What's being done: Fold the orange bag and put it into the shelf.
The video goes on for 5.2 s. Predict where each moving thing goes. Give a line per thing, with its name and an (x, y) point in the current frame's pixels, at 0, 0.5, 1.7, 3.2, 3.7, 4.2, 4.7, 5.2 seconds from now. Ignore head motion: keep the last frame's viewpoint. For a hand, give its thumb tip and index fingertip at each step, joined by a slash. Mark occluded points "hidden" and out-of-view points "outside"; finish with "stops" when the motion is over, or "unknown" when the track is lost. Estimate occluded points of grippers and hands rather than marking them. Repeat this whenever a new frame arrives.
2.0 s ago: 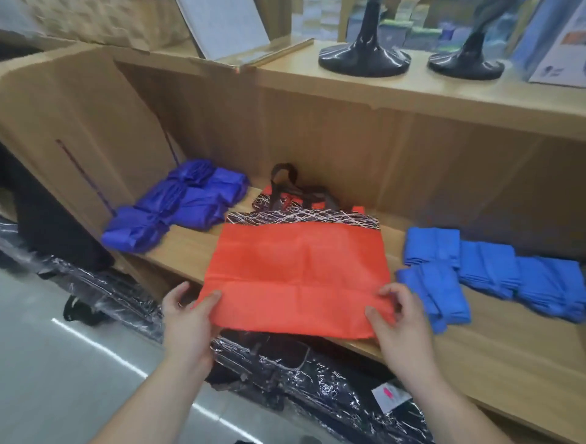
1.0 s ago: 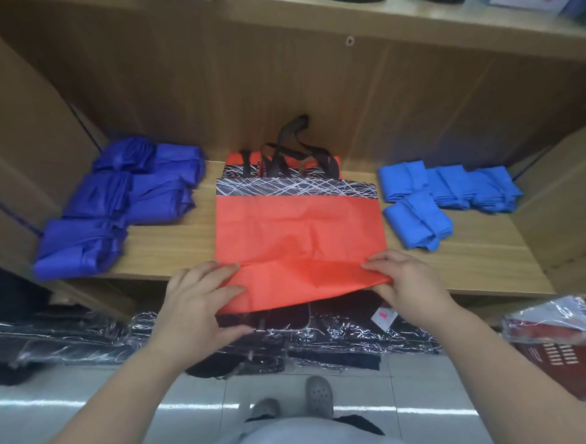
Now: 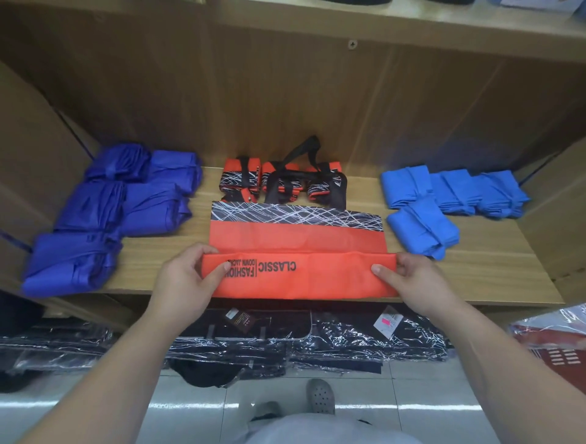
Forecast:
orange tote bag with black handles: (299, 254) (297, 251) (303, 269) (300, 276) (296, 270) (291, 253) (341, 256) (333, 257)
left hand: (226, 266)/(220, 260) (227, 261)/(220, 260) (232, 258)/(213, 241) (229, 260)/(234, 269) (230, 252)/(235, 249) (231, 217)/(234, 227) (347, 266)/(343, 261) (369, 294)/(346, 265)
right hand: (371, 269)/(379, 275) (367, 271)/(362, 264) (374, 264)/(386, 244) (293, 327)/(293, 284) (277, 319)/(281, 266) (334, 293)/(331, 270) (382, 275)/(363, 274) (373, 288)/(363, 257)

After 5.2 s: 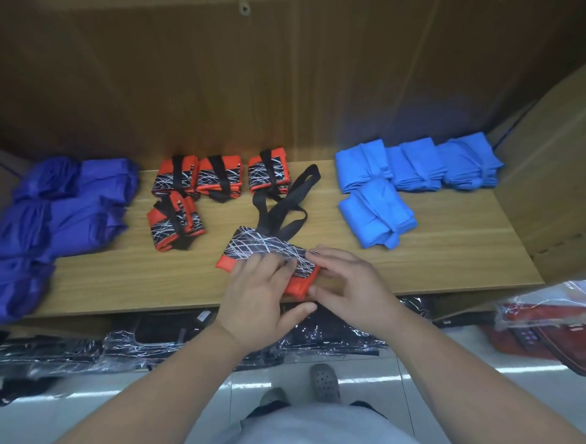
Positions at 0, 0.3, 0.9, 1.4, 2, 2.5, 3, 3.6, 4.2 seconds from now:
orange tote bag with black handles: (268, 258) (265, 254) (260, 244) (261, 260) (264, 273) (244, 272) (233, 267) stops
left hand: (307, 296)/(289, 264) (286, 296)/(282, 263) (259, 283)/(267, 259) (265, 315)/(274, 284) (254, 312)/(263, 295) (233, 309)/(242, 293) (223, 299)/(229, 281) (221, 296)/(228, 282) (229, 271)/(224, 262)
right hand: (310, 289)/(303, 254) (301, 282)/(297, 251) (279, 268)/(278, 242) (270, 307)/(272, 266) (305, 281)/(311, 254) (309, 260)/(310, 251) (315, 207)/(309, 216) (293, 282)/(279, 224) (246, 273)/(245, 240)

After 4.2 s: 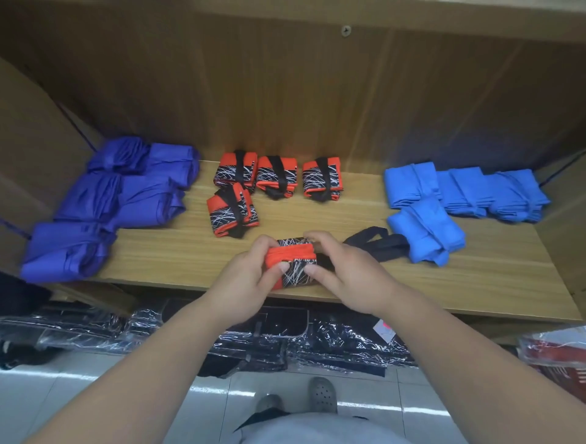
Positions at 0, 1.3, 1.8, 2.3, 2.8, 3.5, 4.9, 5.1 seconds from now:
orange tote bag with black handles: (292, 262) (298, 275) (288, 255) (268, 242) (276, 220) (283, 226) (281, 206) (296, 222)
left hand: (287, 264)/(283, 254) (292, 246)/(289, 247) (285, 231)/(287, 233) (262, 218)/(262, 220) (264, 193)/(273, 195) (270, 203)/(273, 205) (274, 174)/(284, 175) (291, 192)/(294, 192)
right hand: (304, 267)/(303, 237) (299, 258)/(307, 251) (306, 280)/(312, 246) (355, 287)/(357, 284) (342, 273)/(343, 304) (414, 206)/(346, 265) (390, 205)/(341, 216) (382, 204)/(361, 164)

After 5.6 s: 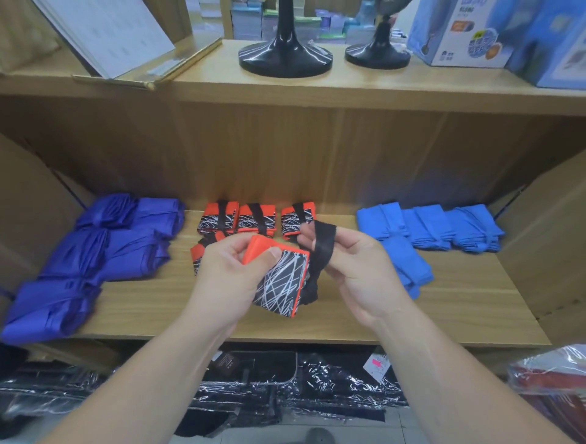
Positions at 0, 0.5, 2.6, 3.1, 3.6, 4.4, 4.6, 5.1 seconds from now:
orange tote bag with black handles: (278, 276) (277, 282) (297, 286) (303, 281) (303, 274) (325, 260) stops
left hand: (276, 250)/(278, 250) (277, 259)/(275, 254) (283, 257)/(301, 237) unknown
right hand: (309, 245)/(306, 230) (351, 251)/(324, 224) (300, 261)/(290, 253) (304, 254)/(291, 247) (302, 242)/(293, 237) (333, 229)/(326, 223) (327, 236)/(320, 228) (329, 233)/(322, 228)

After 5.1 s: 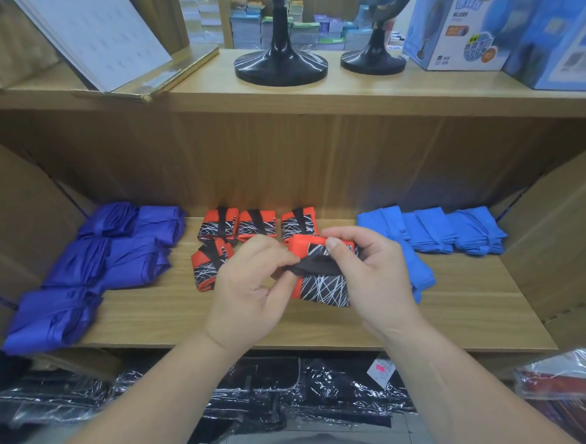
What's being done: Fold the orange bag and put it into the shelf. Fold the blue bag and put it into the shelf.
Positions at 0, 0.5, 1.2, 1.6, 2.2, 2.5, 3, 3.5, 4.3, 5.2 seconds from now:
orange tote bag with black handles: (320, 271) (296, 292) (266, 265) (253, 263) stops
left hand: (288, 263)/(293, 257) (282, 287)/(277, 257) (229, 275)/(233, 262) (223, 279)/(217, 257) (219, 283)/(215, 257) (313, 336)/(306, 311) outside outside outside (552, 356)/(555, 354)
right hand: (327, 240)/(320, 235) (301, 269)/(299, 264) (267, 263)/(275, 239) (254, 279)/(265, 251) (274, 286)/(291, 261) (393, 369)/(400, 353) outside outside outside (580, 363)/(576, 366)

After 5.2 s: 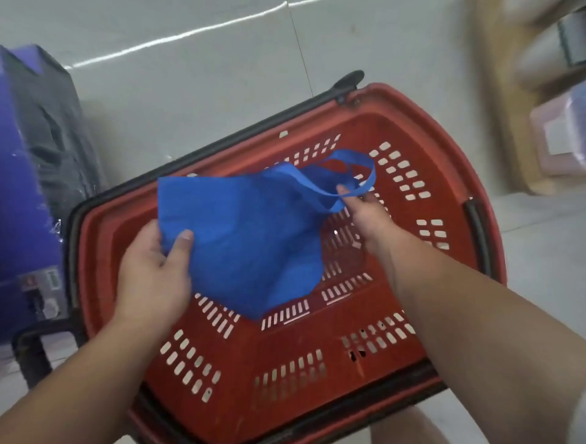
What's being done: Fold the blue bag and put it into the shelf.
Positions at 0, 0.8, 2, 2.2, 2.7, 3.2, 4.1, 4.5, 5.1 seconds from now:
right hand: (336, 189)/(339, 191) (68, 387)/(179, 357) unknown

